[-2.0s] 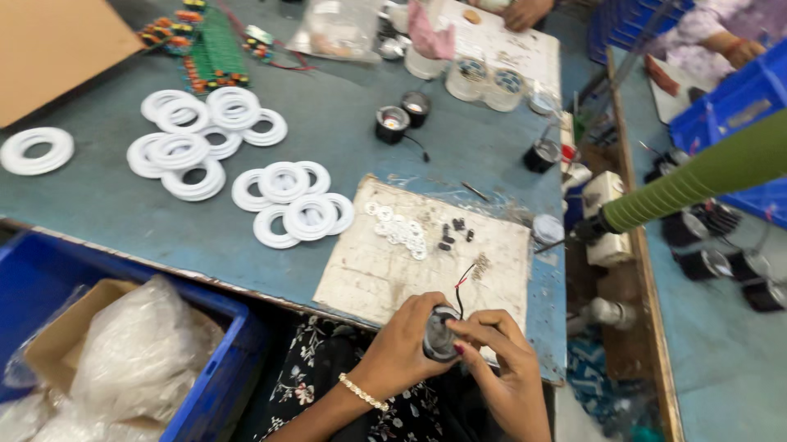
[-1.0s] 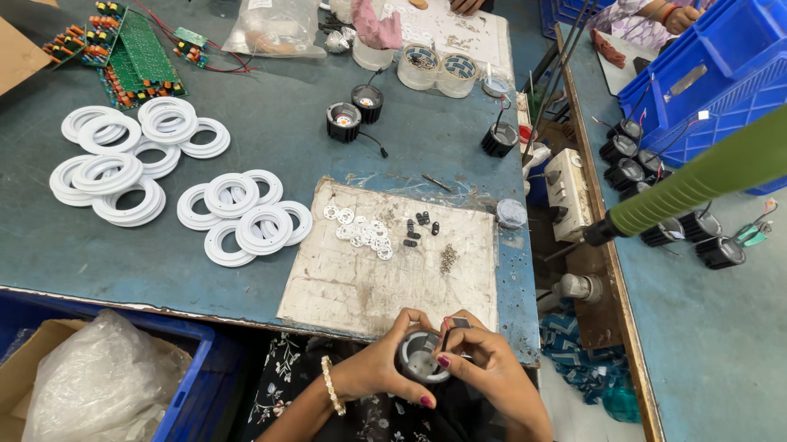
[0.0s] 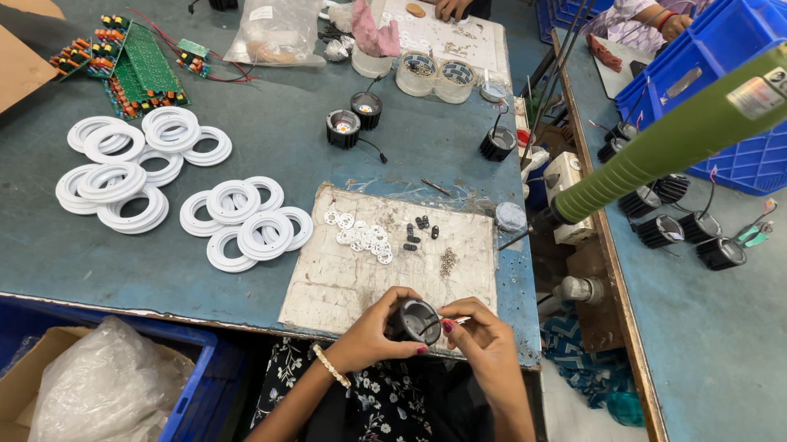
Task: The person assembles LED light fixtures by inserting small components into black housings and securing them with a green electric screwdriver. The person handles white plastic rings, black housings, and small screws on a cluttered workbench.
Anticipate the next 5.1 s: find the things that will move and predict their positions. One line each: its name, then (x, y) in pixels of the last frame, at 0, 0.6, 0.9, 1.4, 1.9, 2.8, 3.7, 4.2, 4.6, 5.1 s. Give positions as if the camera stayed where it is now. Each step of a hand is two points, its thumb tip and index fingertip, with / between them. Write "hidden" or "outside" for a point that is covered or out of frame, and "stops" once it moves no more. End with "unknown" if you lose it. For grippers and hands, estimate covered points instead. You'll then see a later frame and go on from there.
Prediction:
black round light housing: (413, 323) (416, 325) (413, 323) (417, 357) (416, 320) (414, 318) (411, 307) stops
square LED chip with wires: hidden hidden hidden (454, 344) (427, 304) (421, 299) (414, 292) stops
small white plastic holder disc: hidden hidden hidden hidden hidden hidden hidden hidden (394, 252) (437, 283)
left hand: (421, 351)/(420, 301) (434, 358)/(416, 299) (432, 353)/(410, 294) (427, 401)/(425, 326) (412, 344)/(426, 293) (413, 311)/(411, 297) (410, 298)/(410, 282) (405, 305)/(409, 296) (405, 303)/(407, 299) (407, 300)/(409, 302)
right hand: (446, 327)/(439, 314) (450, 357)/(457, 329) (443, 361)/(451, 348) (462, 359)/(463, 343) (432, 310)/(430, 303) (406, 345)/(424, 290) (432, 298)/(430, 293) (405, 268)/(405, 256) (381, 262)/(398, 250) (435, 299)/(435, 272)

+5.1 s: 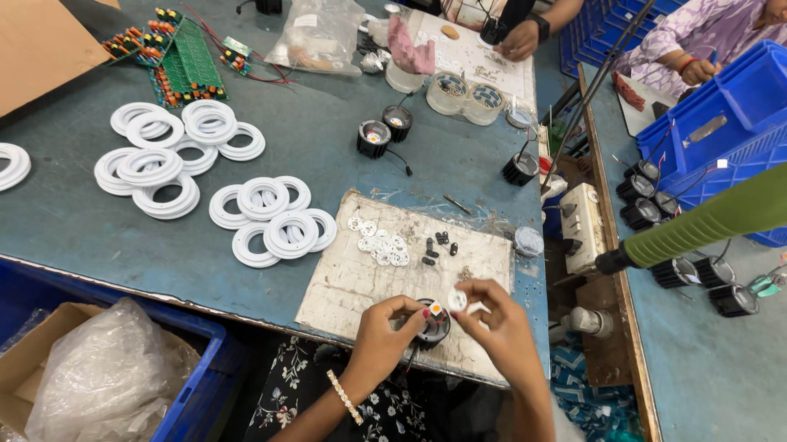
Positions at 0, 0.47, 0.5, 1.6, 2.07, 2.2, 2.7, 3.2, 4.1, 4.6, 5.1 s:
square LED chip with wires: (435, 308) (449, 314) (449, 314) (446, 321) (442, 317) (441, 316) (441, 318) stops
small white plastic holder disc: (457, 300) (450, 315) (450, 315) (446, 321) (442, 317) (441, 316) (441, 318) stops
left hand: (426, 314)/(427, 316) (433, 318)/(438, 315) (432, 318)/(437, 315) (439, 324)/(433, 320) (433, 321)/(428, 320) (432, 320)/(427, 318) (435, 323)/(428, 324) (438, 323)/(426, 322) (430, 322)/(432, 317) (436, 322)/(432, 323) (437, 320)/(431, 324)
right hand: (455, 315)/(457, 289) (449, 330)/(448, 304) (449, 329)/(448, 304) (450, 334)/(443, 310) (455, 324)/(448, 313) (453, 325)/(447, 314) (450, 325)/(446, 318) (451, 328)/(448, 325) (451, 329)/(444, 327) (442, 331)/(442, 326) (444, 332)/(437, 318)

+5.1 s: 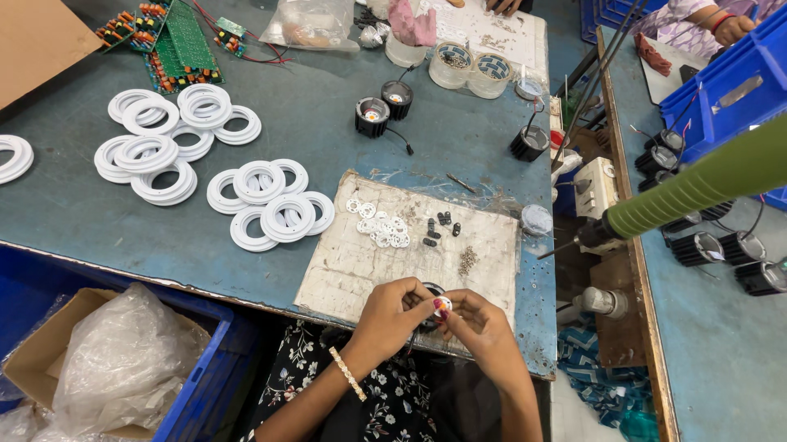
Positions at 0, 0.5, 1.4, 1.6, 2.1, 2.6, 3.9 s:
right hand: (445, 315)/(438, 301) (444, 320)/(441, 310) (448, 320)/(448, 313) (469, 302)/(448, 307) (454, 320)/(450, 310) stops

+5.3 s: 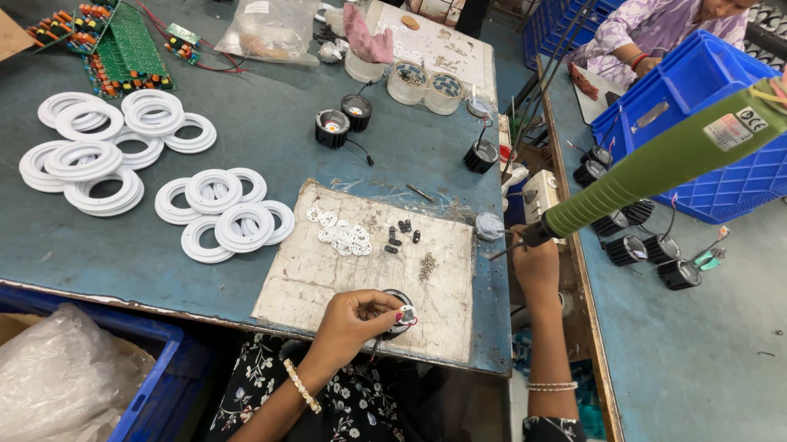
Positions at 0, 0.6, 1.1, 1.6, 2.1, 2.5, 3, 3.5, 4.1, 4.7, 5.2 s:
thin paste applicator stick: (508, 232) (508, 231) (506, 228) (501, 233) (500, 242) (506, 239) (512, 265) (457, 330) (420, 325) (419, 328) (426, 323)
left hand: (397, 316)/(401, 310) (397, 317)/(400, 312) (397, 315)/(401, 309) (397, 316)/(401, 309) (399, 316)/(403, 309) (399, 316)/(403, 310) (396, 314)/(400, 307) (398, 314)/(402, 303) (396, 309)/(398, 289) stops
right hand: (514, 234)/(514, 228) (518, 228)/(517, 227) (517, 226)/(517, 224) (514, 233)/(512, 230) (518, 235)/(515, 231) (519, 236)/(516, 237) (527, 271)/(522, 271) (473, 347)/(473, 340) (420, 346)/(424, 337) (428, 346)/(429, 338) (439, 332)/(435, 326)

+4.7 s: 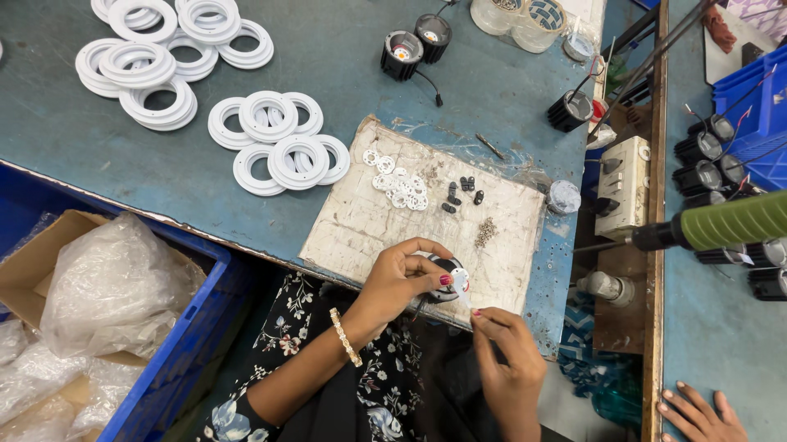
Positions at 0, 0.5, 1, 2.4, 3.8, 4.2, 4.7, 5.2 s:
left hand: (446, 280)/(449, 258) (447, 278)/(449, 259) (448, 281)/(448, 263) (441, 279)/(441, 262) (441, 294)/(450, 282) (444, 288)/(441, 279) (442, 283)/(442, 280) (436, 278)/(434, 269)
right hand: (476, 325)/(480, 317) (490, 312)/(486, 305) (495, 313)/(490, 308) (588, 224)/(596, 212) (471, 286)/(461, 277) (467, 295)/(465, 281) (463, 287)/(462, 283) (456, 280)/(458, 278)

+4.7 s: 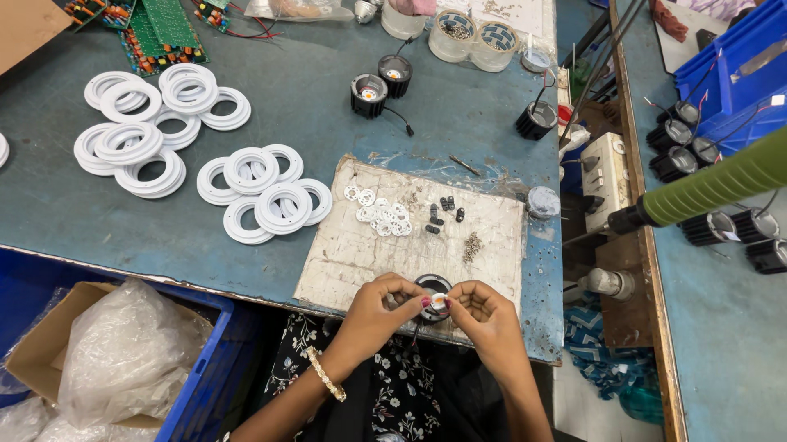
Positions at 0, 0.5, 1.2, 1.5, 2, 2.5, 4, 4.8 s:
black round light housing: (432, 298) (432, 298) (432, 298) (432, 298) (432, 298) (432, 298) (437, 304) (416, 319)
square LED chip with wires: (438, 301) (431, 294) (439, 298) (441, 298) (440, 295) (442, 301) (442, 305) (417, 320)
small white plastic holder disc: (438, 301) (431, 294) (439, 297) (442, 297) (440, 295) (442, 300) (442, 305) (417, 320)
left hand: (426, 304)/(426, 301) (420, 300)/(418, 291) (429, 300)/(423, 296) (434, 300)/(424, 294) (432, 298)/(427, 295) (435, 303)/(427, 299) (446, 325)/(412, 297) (430, 344)/(396, 315)
right hand: (448, 304)/(447, 301) (439, 298)/(441, 296) (452, 302)/(446, 297) (450, 300)/(446, 298) (452, 297)/(445, 299) (453, 307)/(452, 303) (452, 309)/(454, 312) (428, 323)/(432, 324)

